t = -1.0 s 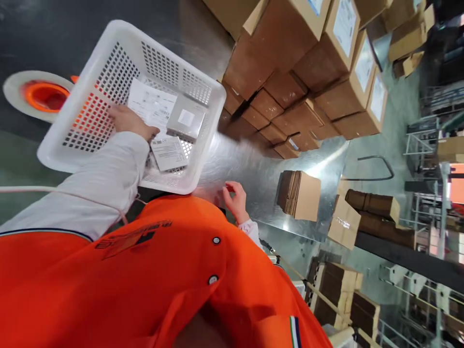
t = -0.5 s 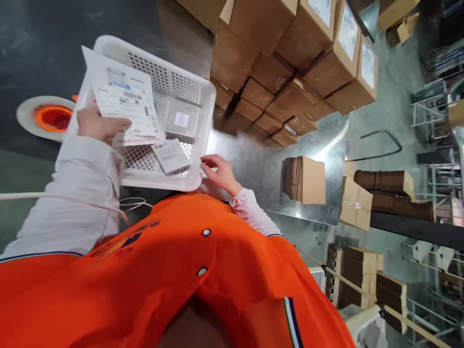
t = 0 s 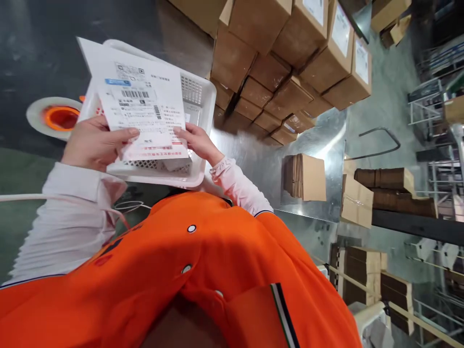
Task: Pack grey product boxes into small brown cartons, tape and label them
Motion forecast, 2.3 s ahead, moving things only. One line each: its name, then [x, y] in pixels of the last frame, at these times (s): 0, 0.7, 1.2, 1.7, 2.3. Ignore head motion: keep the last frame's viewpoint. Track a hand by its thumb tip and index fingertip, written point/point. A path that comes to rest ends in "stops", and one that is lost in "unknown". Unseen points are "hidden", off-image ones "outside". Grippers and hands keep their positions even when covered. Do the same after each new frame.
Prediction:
white shipping label with barcode: [133, 114] [47, 89] [63, 95] [79, 102] [75, 105]
white leaflet with red text: [156, 106] [218, 102] [201, 99] [177, 112] [146, 130]
left hand: [141, 134]/[134, 124] [78, 122]/[71, 125] [94, 124]/[90, 112] [93, 129]/[91, 124] [87, 128]/[86, 122]
right hand: [171, 126]/[170, 126] [222, 121]/[216, 123] [208, 117]/[207, 118] unknown

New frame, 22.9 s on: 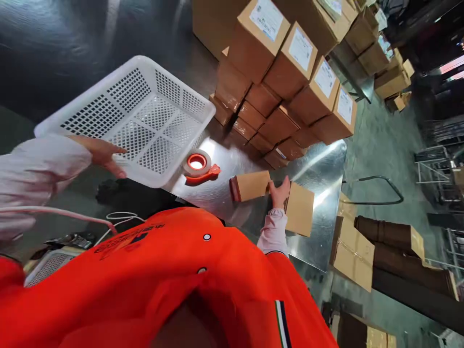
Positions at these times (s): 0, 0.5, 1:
white shipping label with barcode: hidden [131, 160] [183, 177]
right hand: [272, 179]/[280, 172] [141, 143]/[134, 129] [172, 155]/[172, 155]

